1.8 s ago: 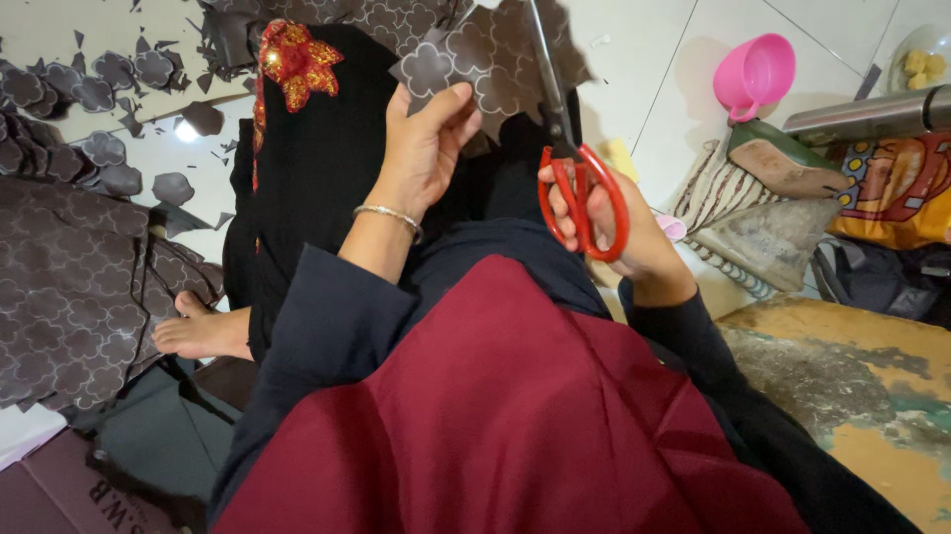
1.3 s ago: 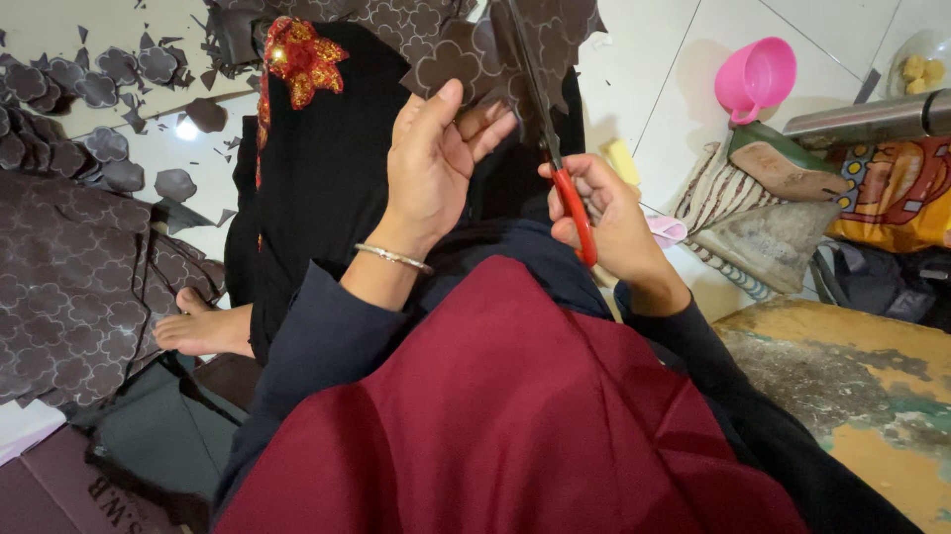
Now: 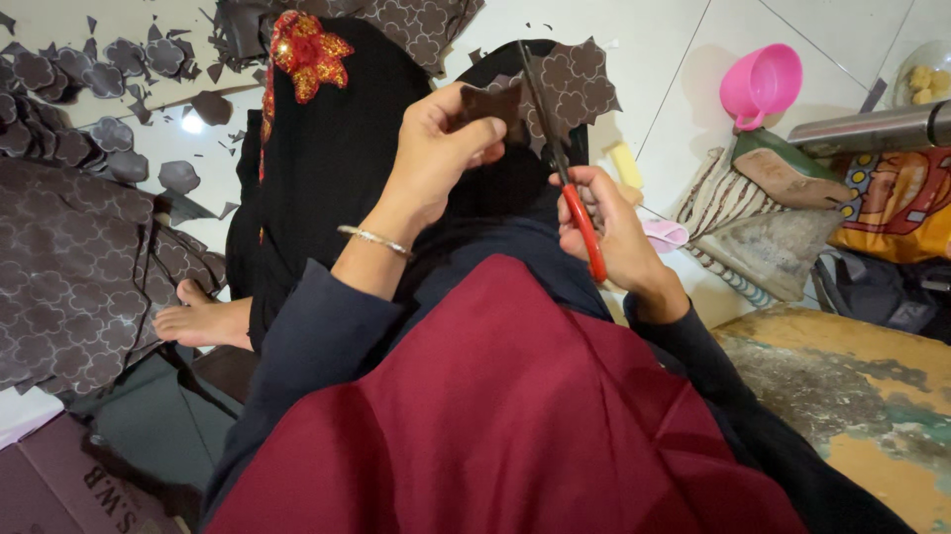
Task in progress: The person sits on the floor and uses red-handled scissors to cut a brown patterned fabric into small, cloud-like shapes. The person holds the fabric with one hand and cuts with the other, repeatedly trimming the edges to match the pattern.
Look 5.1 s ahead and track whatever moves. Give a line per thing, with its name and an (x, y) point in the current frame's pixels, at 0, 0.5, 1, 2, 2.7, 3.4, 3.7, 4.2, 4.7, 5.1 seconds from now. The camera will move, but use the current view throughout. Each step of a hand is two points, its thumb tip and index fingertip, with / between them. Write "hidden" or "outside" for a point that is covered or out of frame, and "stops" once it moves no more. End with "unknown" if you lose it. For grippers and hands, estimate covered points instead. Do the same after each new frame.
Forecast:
red-handled scissors: (562, 166) (552, 189) (550, 193) (555, 199) (568, 209) (571, 210) (571, 209) (565, 202) (564, 193) (566, 193)
small cloud-shaped brown fabric cutout: (492, 108) (497, 147) (498, 154) (495, 157) (497, 155) (495, 152) (495, 149) (500, 147) stops
left hand: (498, 124)/(497, 115) (515, 150)/(503, 147) (517, 155)/(501, 152) (517, 162)/(507, 154) (518, 171)/(504, 163) (509, 165)/(497, 164) (508, 163)/(496, 162) (515, 158)/(504, 162) (517, 151)/(507, 157) (522, 162)/(510, 163)
right hand: (555, 241)/(558, 177) (583, 270)/(541, 194) (595, 280)/(536, 202) (613, 273)/(544, 221) (612, 266)/(558, 227) (628, 271)/(566, 230) (614, 262)/(562, 230) (628, 265)/(552, 230) stops

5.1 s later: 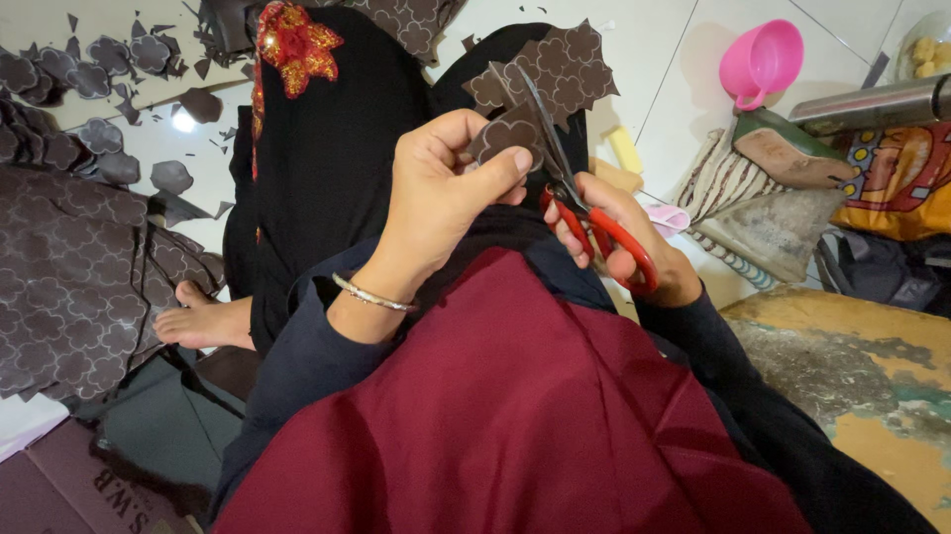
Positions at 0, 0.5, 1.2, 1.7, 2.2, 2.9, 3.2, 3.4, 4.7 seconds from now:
red-handled scissors: (568, 185) (572, 190) (583, 194) (579, 199) (584, 198) (577, 194) (579, 194) (575, 190) (566, 182)
small cloud-shaped brown fabric cutout: (507, 141) (510, 145) (507, 151) (503, 160) (501, 161) (501, 142) (500, 138) (494, 129) (493, 117)
left hand: (523, 154)/(511, 156) (525, 161)/(515, 161) (520, 166)/(509, 163) (520, 155)/(514, 160) (517, 159)/(508, 162) (527, 151)/(521, 154) (525, 151)/(519, 150) (521, 146)/(514, 139) (519, 137)/(511, 131)
right hand: (630, 257)/(554, 217) (572, 217)/(557, 216) (586, 223)/(575, 220) (588, 223)/(569, 220) (594, 216)/(580, 221) (633, 254)/(567, 218) (630, 248)/(574, 219) (635, 256)/(576, 220) (629, 258)/(557, 214)

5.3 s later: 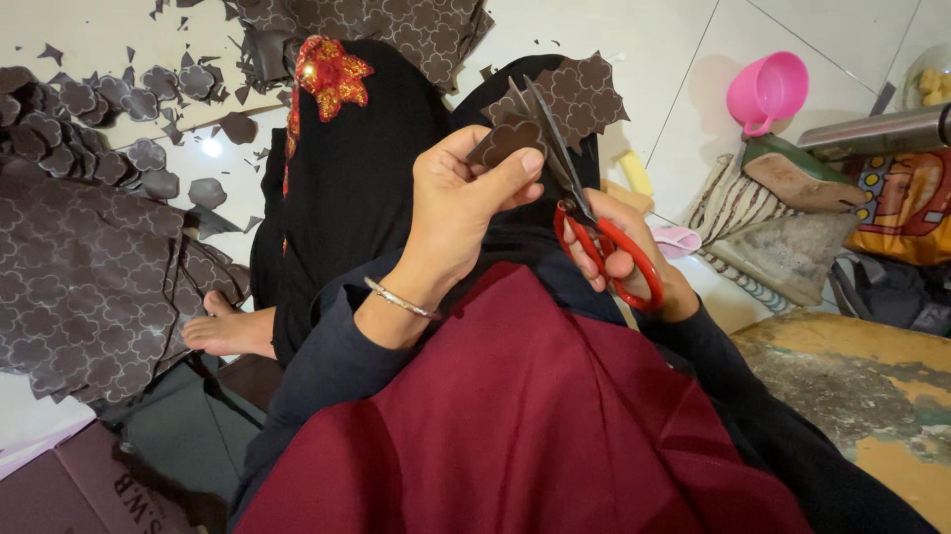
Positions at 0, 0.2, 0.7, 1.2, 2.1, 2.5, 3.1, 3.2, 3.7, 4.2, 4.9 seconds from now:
red-handled scissors: (574, 200) (570, 196) (574, 192) (593, 170) (580, 205) (583, 209) (584, 208) (584, 207) (583, 200) stops
small cloud-shaped brown fabric cutout: (507, 139) (506, 139) (509, 138) (504, 136) (520, 158) (524, 160) (529, 160) (529, 159) (527, 156) (525, 144) (529, 153)
left hand: (529, 157)/(522, 154) (528, 154)/(520, 153) (530, 153)/(523, 150) (523, 154)/(517, 146) (535, 167)/(530, 167) (542, 172)/(542, 174) (548, 172)/(549, 172) (549, 172)/(551, 170) (549, 169)/(547, 172) (530, 160)/(519, 154) (537, 165)/(529, 161)
right hand: (632, 262)/(570, 234) (632, 260)/(563, 235) (637, 249)/(568, 236) (629, 245)/(572, 203) (633, 269)/(557, 225) (623, 248)/(561, 234) (616, 242)/(571, 237) (633, 260)/(570, 237) (635, 269)/(569, 239) (625, 275)/(561, 213) (631, 270)/(556, 223)

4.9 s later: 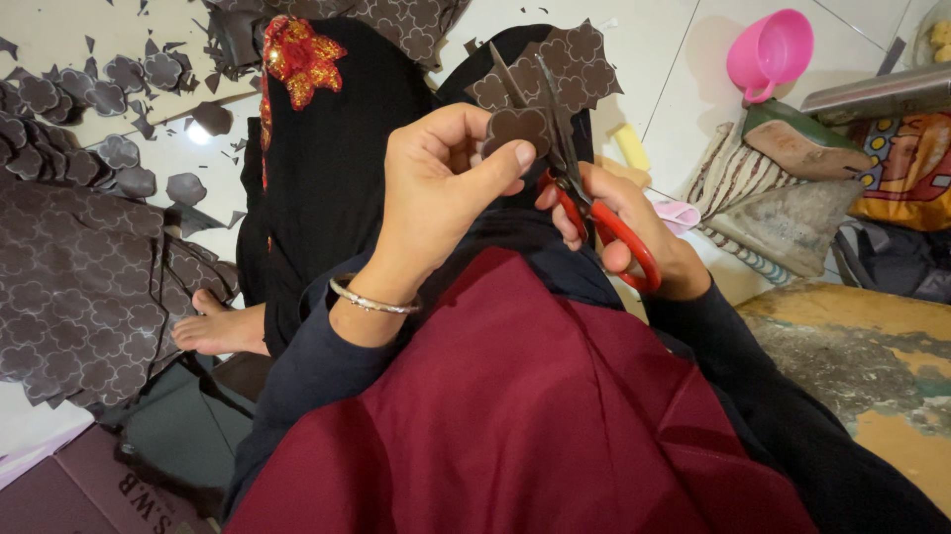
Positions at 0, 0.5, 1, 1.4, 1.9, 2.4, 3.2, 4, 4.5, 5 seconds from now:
red-handled scissors: (571, 178) (567, 178) (568, 176) (576, 179) (590, 188) (592, 190) (611, 107) (545, 155) (585, 136) (598, 129)
small cloud-shaped brown fabric cutout: (516, 133) (517, 135) (518, 135) (513, 137) (507, 146) (505, 146) (533, 142) (495, 106) (170, 66) hidden
left hand: (524, 147)/(516, 142) (524, 143)/(516, 147) (525, 145)/(517, 147) (522, 149)/(513, 149) (513, 160)/(505, 157) (517, 157)/(507, 148) (531, 144)/(525, 131) (490, 118)/(485, 90) (158, 48)/(136, 46) (390, 0)/outside
right hand: (627, 257)/(548, 205) (629, 255)/(551, 212) (630, 254)/(556, 215) (639, 246)/(568, 219) (659, 235)/(591, 231) (668, 242)/(596, 235) (548, 174)/(566, 133) (561, 219)/(527, 176) (592, 171)/(560, 165) (606, 159)/(573, 154)

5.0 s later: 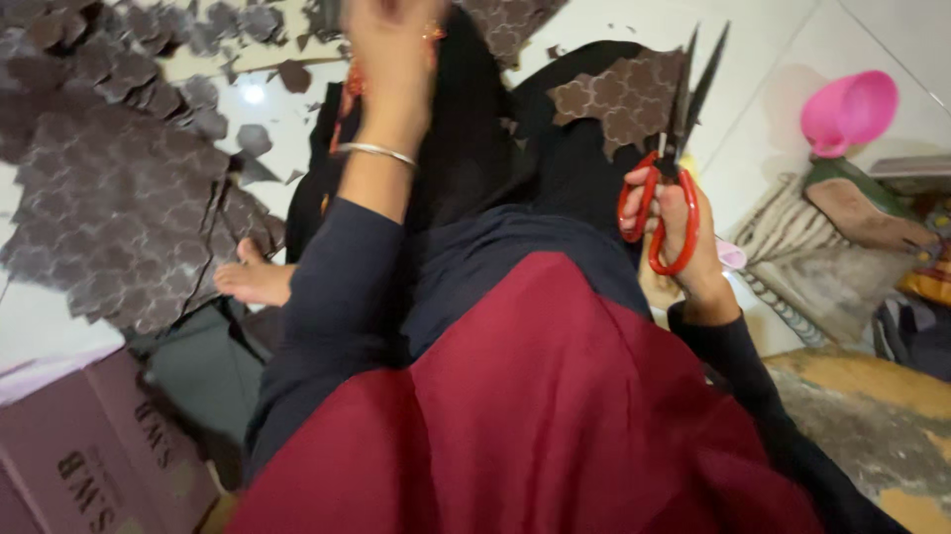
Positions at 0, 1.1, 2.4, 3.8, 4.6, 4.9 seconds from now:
red-handled scissors: (669, 156) (616, 169) outside (612, 190) (621, 182) (620, 179)
jagged brown patterned fabric piece: (624, 98) (619, 85) (592, 49) (590, 43) (612, 68) (611, 75)
left hand: outside (583, 99)/(581, 101) (559, 96)/(559, 73) (577, 96)/(571, 26) (587, 116)/(598, 42) (593, 130)/(602, 48)
right hand: (673, 187)/(637, 177) (604, 202)/(596, 202) outside (599, 217)/(598, 219) (610, 216)/(610, 207) (607, 221)/(610, 200)

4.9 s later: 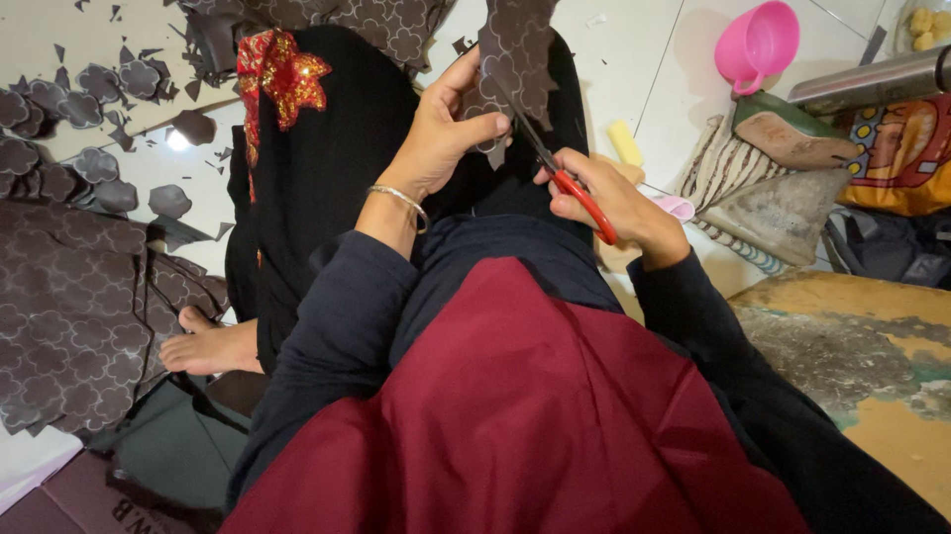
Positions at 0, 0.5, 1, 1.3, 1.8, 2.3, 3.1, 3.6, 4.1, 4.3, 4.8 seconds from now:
red-handled scissors: (548, 162) (542, 161) (542, 158) (541, 158) (542, 158) (534, 162) (509, 172) (503, 173) (500, 172) (503, 169) (529, 163)
jagged brown patterned fabric piece: (514, 62) (524, 67) (521, 63) (521, 63) (523, 63) (506, 57) (490, 71) (486, 67) (486, 60) (488, 59) (511, 56)
left hand: (511, 120)/(500, 35) (520, 130)/(501, 32) (510, 122)/(495, 26) (510, 124)/(498, 31) (512, 128)/(499, 26) (497, 125)/(481, 34) (474, 122)/(462, 51) (466, 122)/(454, 51) (465, 119)/(454, 44) (469, 118)/(458, 42) (496, 122)/(479, 38)
right hand: (545, 206)/(545, 184) (552, 202)/(540, 194) (554, 193)/(532, 189) (567, 195)/(537, 193) (573, 197)/(541, 194) (533, 206)/(531, 196) (496, 210)/(515, 191) (490, 212)/(515, 196) (489, 201)/(512, 200) (490, 196)/(515, 199) (529, 192)/(528, 197)

